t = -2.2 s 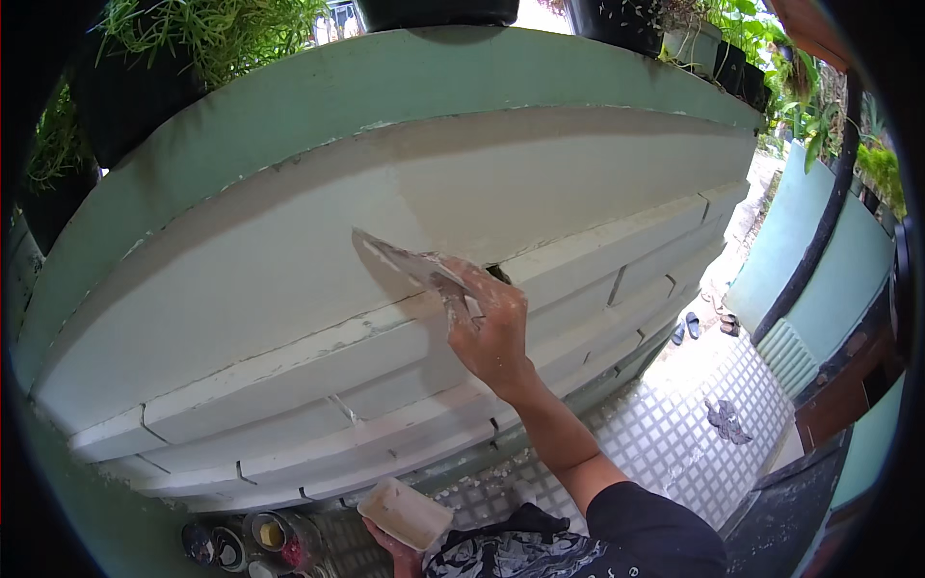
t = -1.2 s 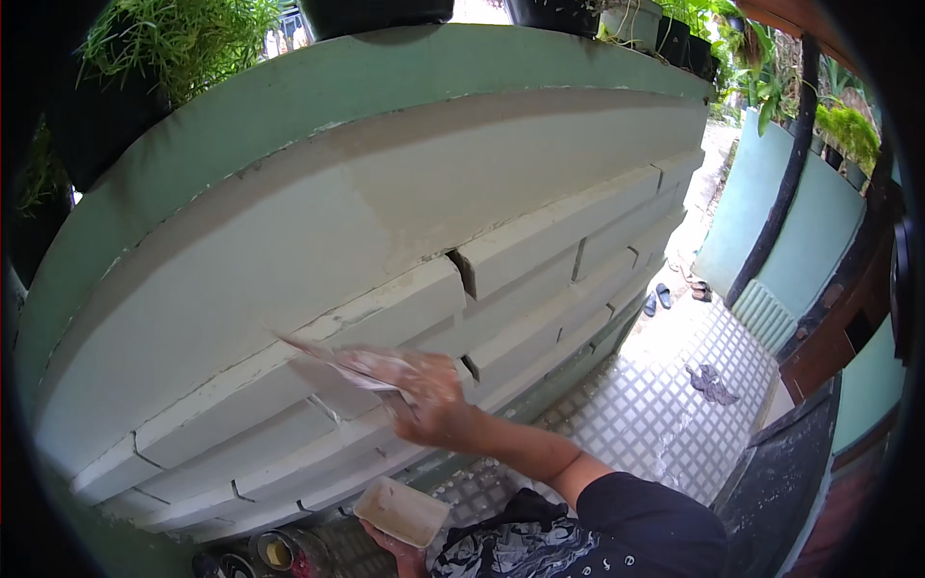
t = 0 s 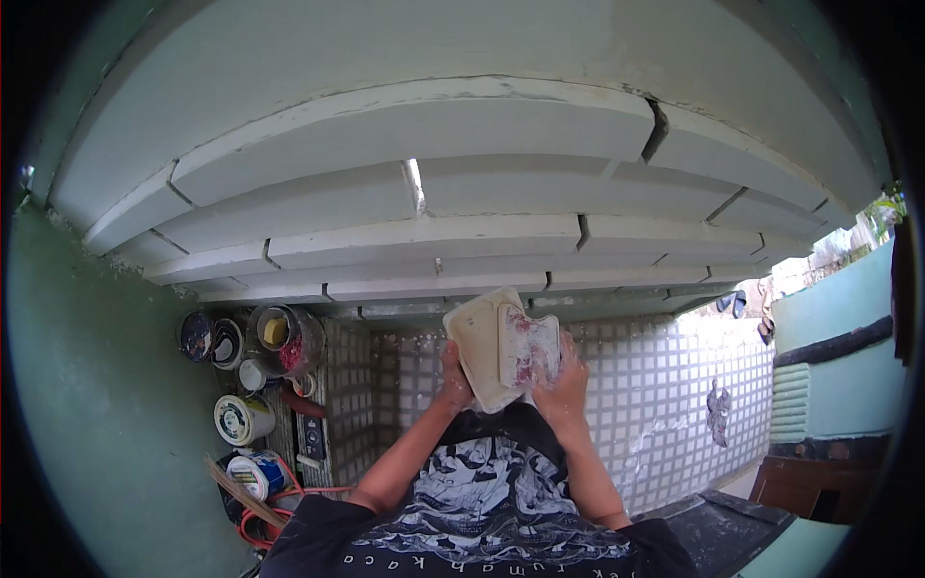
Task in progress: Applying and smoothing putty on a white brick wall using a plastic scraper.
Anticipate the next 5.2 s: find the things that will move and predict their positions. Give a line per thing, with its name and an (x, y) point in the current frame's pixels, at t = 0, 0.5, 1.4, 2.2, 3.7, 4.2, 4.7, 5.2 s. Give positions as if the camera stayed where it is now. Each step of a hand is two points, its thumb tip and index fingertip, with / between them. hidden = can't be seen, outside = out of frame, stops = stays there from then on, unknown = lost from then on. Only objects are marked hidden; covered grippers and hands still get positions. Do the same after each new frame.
putty-covered red plastic scraper: (529, 348) (558, 353) (569, 349) (577, 346) (600, 340) (645, 141) outside (678, 29)
rectangular plastic putty tub: (487, 347) (539, 350) (544, 345) (512, 353) (545, 365) (486, 369) (404, 356) (397, 343)
left hand: (443, 339)/(482, 322) (501, 341)/(528, 329) (517, 356)/(529, 332) (469, 345)/(503, 326) (504, 367)/(533, 335) (436, 367)/(475, 335) (356, 345)/(401, 322) (349, 330)/(392, 310)
right hand: (535, 358)/(550, 330) (565, 362)/(569, 336) (574, 362)/(577, 341) (592, 345)/(592, 324) (620, 341)/(614, 315) (657, 175)/(683, 145) (594, 33)/outside (697, 62)/(730, 55)

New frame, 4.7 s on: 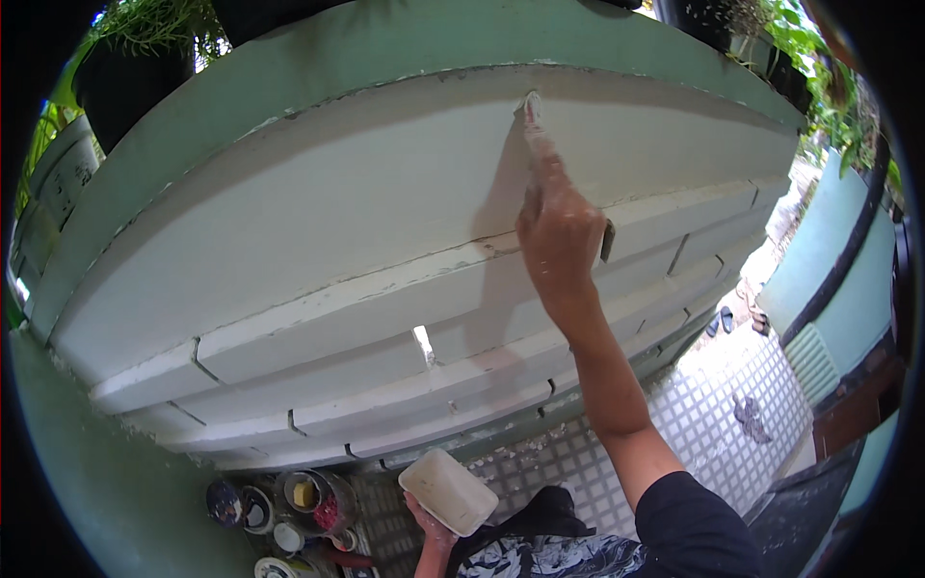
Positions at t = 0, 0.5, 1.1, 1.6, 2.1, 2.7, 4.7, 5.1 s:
putty-covered red plastic scraper: (536, 144) (601, 160) (452, 147) (464, 175) (504, 191) (452, 217) (480, 157) (564, 140)
right hand: (541, 186)/(534, 141) (621, 183)/(642, 162) (479, 203)/(460, 156) (483, 219)/(472, 179) (500, 226)/(500, 190) (495, 251)/(503, 205) (516, 191)/(484, 163) (557, 163)/(565, 130)

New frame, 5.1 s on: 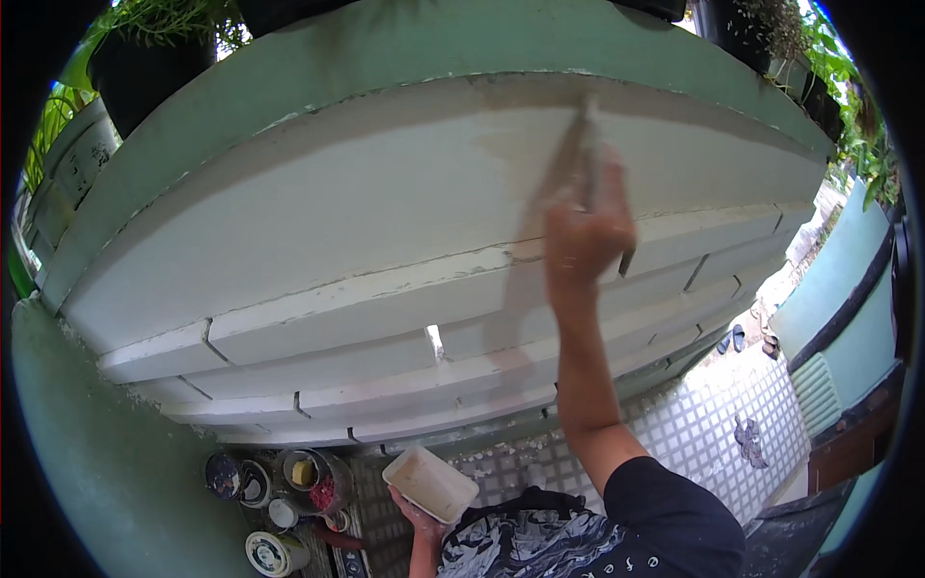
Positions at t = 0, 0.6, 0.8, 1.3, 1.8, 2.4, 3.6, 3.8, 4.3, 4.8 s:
putty-covered red plastic scraper: (590, 152) (582, 145) (472, 206) (522, 220) (457, 210) (459, 206) (427, 173) (441, 188) (494, 168) (484, 175)
rectangular plastic putty tub: hidden (432, 487) (431, 484) (436, 480) (435, 483) hidden (415, 496) (415, 496) (419, 492) (425, 488)
right hand: (581, 175)/(591, 142) (572, 188)/(589, 146) (523, 239)/(524, 198) (533, 262)/(556, 223) (481, 260)/(471, 218) (485, 263)/(444, 241) (455, 224)/(442, 175) (476, 242)/(474, 188) (522, 221)/(525, 166) (481, 226)/(476, 168)

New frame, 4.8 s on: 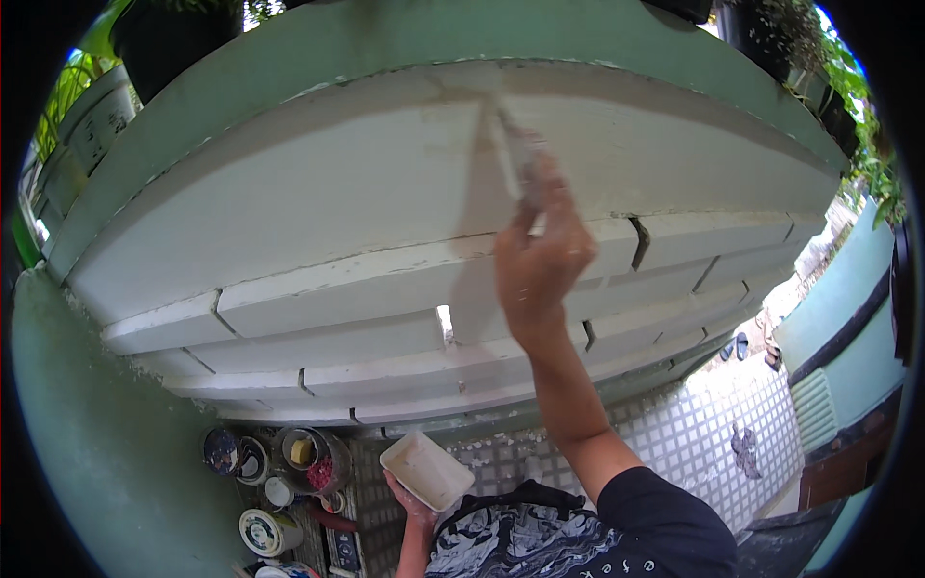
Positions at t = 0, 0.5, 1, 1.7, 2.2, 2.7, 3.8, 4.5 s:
putty-covered red plastic scraper: (517, 156) (511, 146) (534, 146) (529, 140) (421, 175) (392, 186) (388, 210) (544, 150)
right hand: (510, 206)/(511, 149) (511, 198)/(512, 136) (542, 182)/(566, 137) (557, 158)/(572, 125) (470, 205)/(479, 150) (450, 222)/(432, 167) (414, 241)/(387, 217) (520, 197)/(531, 146)

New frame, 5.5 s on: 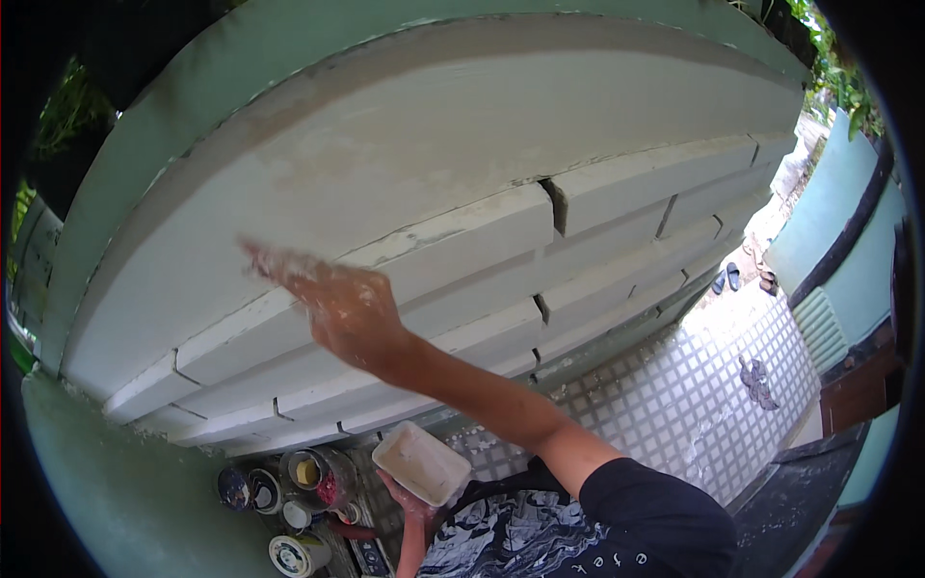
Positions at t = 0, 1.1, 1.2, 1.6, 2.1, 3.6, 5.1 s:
putty-covered red plastic scraper: (283, 269) (434, 416) (432, 435) (440, 412) (434, 436) (382, 203) (335, 206)
rectangular plastic putty tub: (421, 464) (424, 406) (429, 410) (419, 432) (422, 428) hidden (397, 489)
left hand: (381, 471)/(413, 435) (399, 436)/(416, 404) (395, 439)/(417, 406) (383, 457)/(405, 421) (388, 449)/(409, 420) unknown
right hand: (314, 293)/(285, 267) (439, 425)/(434, 411) (435, 432)/(429, 418) (459, 412)/(449, 394) (445, 430)/(436, 411) (404, 254)/(378, 209) (354, 251)/(318, 214)

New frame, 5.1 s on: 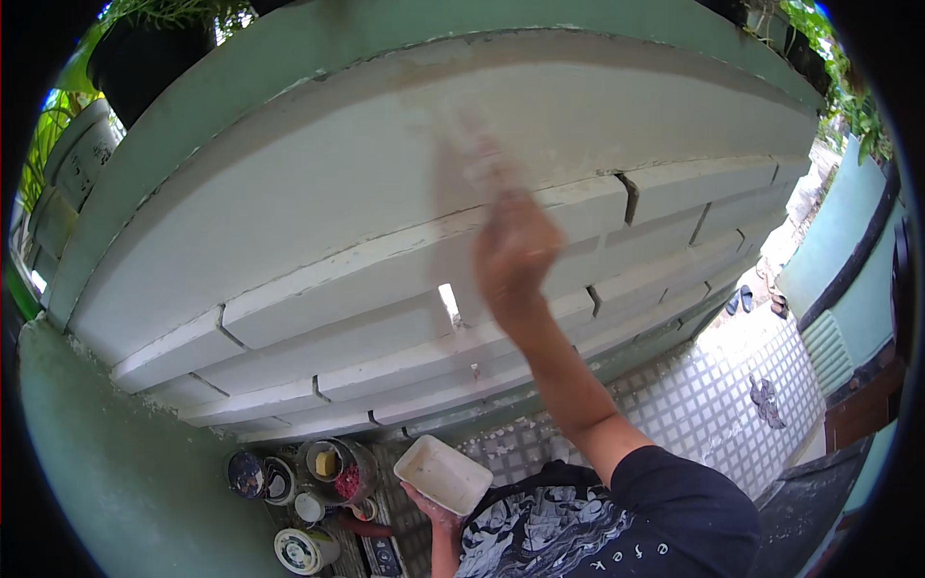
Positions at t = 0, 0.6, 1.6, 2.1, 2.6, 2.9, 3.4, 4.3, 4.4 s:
putty-covered red plastic scraper: (481, 155) (561, 158) (606, 174) (651, 169) (645, 145) (557, 159) (585, 151) (611, 155) (611, 155)
rectangular plastic putty tub: (442, 475) (442, 464) (456, 457) (464, 457) stops
left hand: (396, 485)/(425, 450) (394, 474)/(423, 436) (413, 466)/(436, 432) (422, 468)/(447, 436) unknown
right hand: (485, 201)/(471, 156) (535, 200)/(541, 148) (612, 199)/(616, 164) (685, 169)/(686, 127) (641, 144)/(645, 126) (563, 148)/(567, 128) (600, 143)/(603, 123) (620, 149)/(627, 129) (624, 150)/(631, 130)

